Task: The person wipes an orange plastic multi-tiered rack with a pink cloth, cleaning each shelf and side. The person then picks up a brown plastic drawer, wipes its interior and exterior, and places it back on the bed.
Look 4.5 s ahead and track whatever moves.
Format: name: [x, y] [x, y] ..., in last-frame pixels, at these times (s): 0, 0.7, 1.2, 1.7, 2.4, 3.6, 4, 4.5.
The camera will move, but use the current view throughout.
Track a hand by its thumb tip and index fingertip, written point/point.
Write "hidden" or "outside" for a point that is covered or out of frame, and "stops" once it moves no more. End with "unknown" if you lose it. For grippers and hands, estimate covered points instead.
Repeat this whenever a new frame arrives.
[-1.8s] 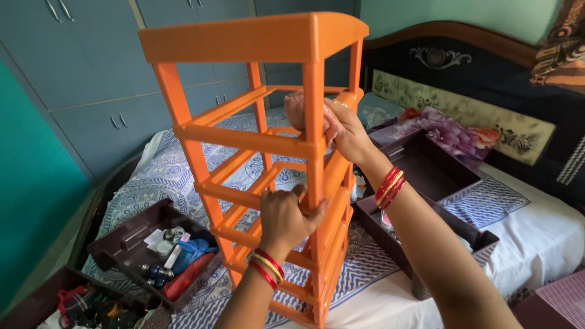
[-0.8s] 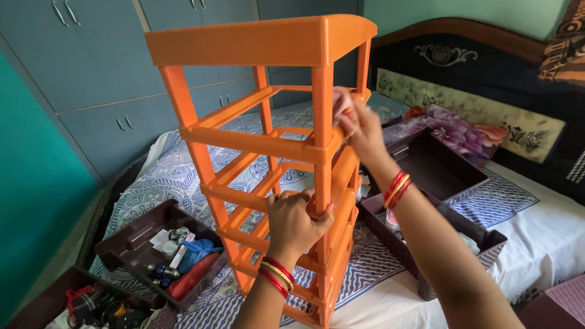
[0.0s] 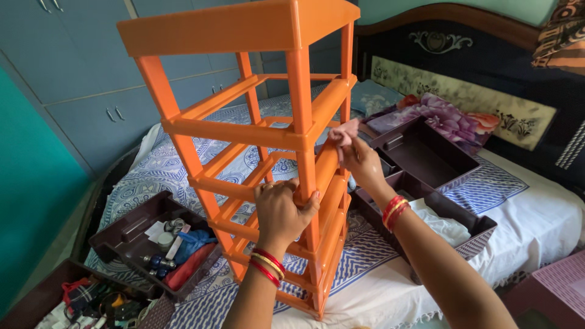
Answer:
orange plastic tiered rack: [267, 164] [270, 162] [268, 166] [292, 160] [274, 159] [275, 161] [262, 162] [266, 163]
pink cloth: [344, 135] [373, 146] [353, 108] [362, 120] [332, 154] [371, 105] [297, 97] [340, 95]
left hand: [319, 193]/[306, 185] [320, 201]/[304, 198] [316, 201]/[302, 199] [235, 163]/[231, 168] [201, 146]/[191, 149] [326, 173]/[303, 154] [287, 185]/[267, 162] [295, 201]/[270, 169]
right hand: [344, 148]/[345, 134] [378, 147]/[374, 152] [337, 116]/[350, 94] [337, 124]/[356, 118] [327, 166]/[326, 161] [364, 117]/[360, 104] [303, 117]/[307, 99] [333, 106]/[338, 101]

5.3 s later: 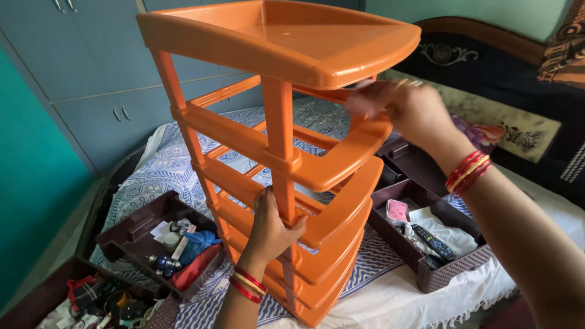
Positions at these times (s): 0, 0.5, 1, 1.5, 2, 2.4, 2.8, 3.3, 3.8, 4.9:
orange plastic tiered rack: [282, 166] [284, 161] [307, 162] [308, 170] [304, 170] [314, 167] [301, 172] [287, 172] [285, 170] [286, 167]
pink cloth: [366, 100] [343, 93] [325, 87] [409, 130] [372, 164] [325, 85] [340, 109] [363, 145] [319, 214] [343, 186]
left hand: [305, 219]/[285, 187] [318, 229]/[303, 196] [340, 240]/[329, 210] [336, 224]/[323, 196] [332, 226]/[316, 198] [341, 232]/[327, 202] [331, 224]/[313, 194] [308, 203]/[291, 186] [296, 194]/[282, 184] [296, 182]/[282, 171]
right hand: [391, 106]/[373, 100] [336, 83]/[330, 80] [361, 96]/[347, 92] [416, 139]/[392, 133] [405, 181]/[369, 155] [380, 115]/[354, 114] [380, 120]/[359, 119] [386, 160]/[368, 134] [348, 224]/[320, 201] [359, 197]/[347, 175]

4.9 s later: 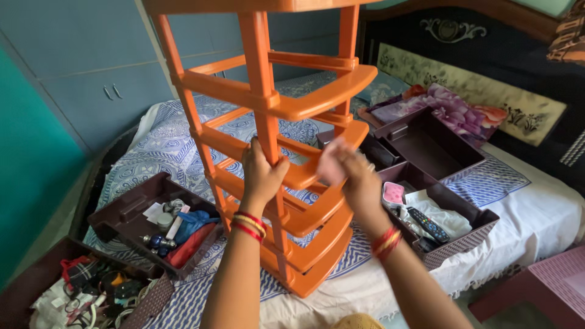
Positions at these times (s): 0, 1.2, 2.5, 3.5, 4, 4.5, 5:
orange plastic tiered rack: [274, 142] [270, 140] [283, 138] [298, 132] [280, 135] [283, 141] [281, 136]
pink cloth: [333, 163] [301, 227] [305, 241] [277, 235] [307, 222] [292, 235] [323, 206]
left hand: [285, 157]/[271, 146] [286, 160]/[272, 149] [304, 148]/[284, 133] [257, 141]/[255, 134] [234, 139]/[233, 129] [246, 139]/[235, 133] [240, 190]/[231, 184]
right hand: [349, 174]/[337, 151] [318, 235]/[302, 218] [320, 253]/[316, 231] [291, 238]/[281, 227] [324, 229]/[313, 218] [307, 241]/[298, 226] [333, 216]/[328, 200]

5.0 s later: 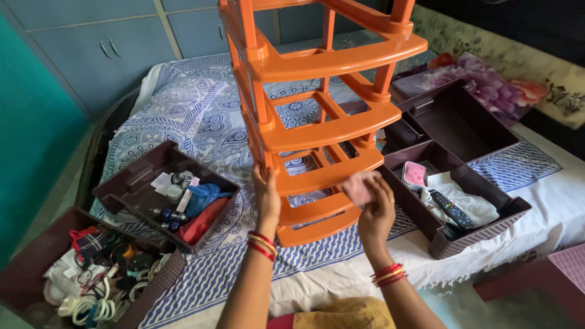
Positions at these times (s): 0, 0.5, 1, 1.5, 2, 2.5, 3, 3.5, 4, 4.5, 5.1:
orange plastic tiered rack: [315, 110] [317, 108] [318, 111] [309, 111] [294, 123] [294, 126] [300, 125] [302, 128] stops
pink cloth: [358, 189] [305, 185] [404, 150] [380, 106] [376, 129] [392, 132] [332, 129] [332, 134] [378, 165] [336, 142] [256, 157]
left hand: [269, 167]/[257, 159] [282, 169]/[265, 157] [284, 173]/[269, 162] [269, 167]/[260, 158] [245, 171]/[235, 165] [266, 170]/[229, 153] [304, 177]/[275, 160] [296, 178]/[275, 162] [292, 176]/[271, 162] [291, 178]/[271, 165] [289, 193]/[269, 172]
right hand: [367, 200]/[365, 183] [326, 189]/[307, 175] [409, 154]/[403, 145] [360, 125]/[358, 119] [350, 136]/[367, 118] [394, 141]/[382, 148] [336, 131]/[329, 123] [334, 135]/[331, 131] [371, 150]/[371, 158] [327, 152]/[319, 139] [270, 176]/[256, 150]

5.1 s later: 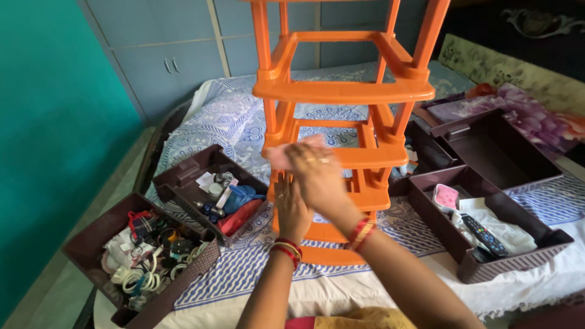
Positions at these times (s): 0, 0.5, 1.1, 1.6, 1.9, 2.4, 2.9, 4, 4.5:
orange plastic tiered rack: [335, 137] [331, 134] [333, 135] [337, 133] [337, 135] [343, 134] [348, 131] [343, 136] [341, 131]
pink cloth: [291, 153] [365, 191] [295, 196] [364, 222] [303, 223] [311, 227] [337, 243] [361, 255] [353, 244]
left hand: [315, 192]/[299, 171] [265, 190]/[264, 184] [270, 188]/[268, 185] [284, 187]/[270, 180] [283, 187]/[267, 180] [293, 187]/[274, 173] [321, 197]/[303, 173] [315, 203]/[296, 179] [356, 204]/[340, 182]
right hand: [301, 171]/[292, 147] [363, 206]/[360, 186] [305, 211]/[295, 192] [365, 236]/[363, 218] [290, 229]/[289, 214] [328, 240]/[312, 222] [345, 251]/[334, 239] [386, 266]/[363, 245] [363, 247]/[354, 234]

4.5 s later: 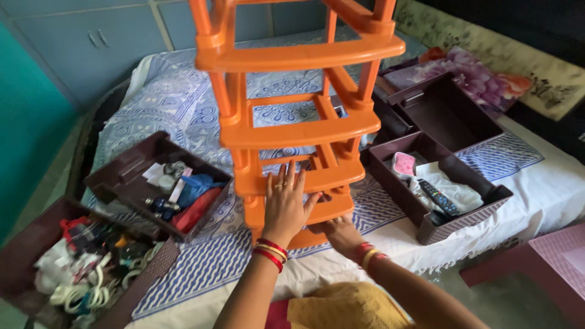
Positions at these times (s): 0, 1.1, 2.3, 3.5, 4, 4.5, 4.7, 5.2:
pink cloth: [320, 228] hidden hidden [250, 133] [339, 127] [352, 192] [345, 200] [335, 195]
left hand: [318, 192]/[300, 169] [319, 190]/[301, 168] [319, 191]/[302, 168] [316, 196]/[300, 172] [318, 197]/[301, 174] [326, 189]/[331, 185] [337, 197]/[330, 202] [302, 190]/[314, 180]
right hand: [330, 229]/[320, 217] [354, 178]/[355, 172] [362, 129]/[355, 128] [254, 154]/[243, 131] [352, 145]/[336, 127] [373, 190]/[356, 175] [370, 189]/[351, 181] [360, 191]/[350, 186]

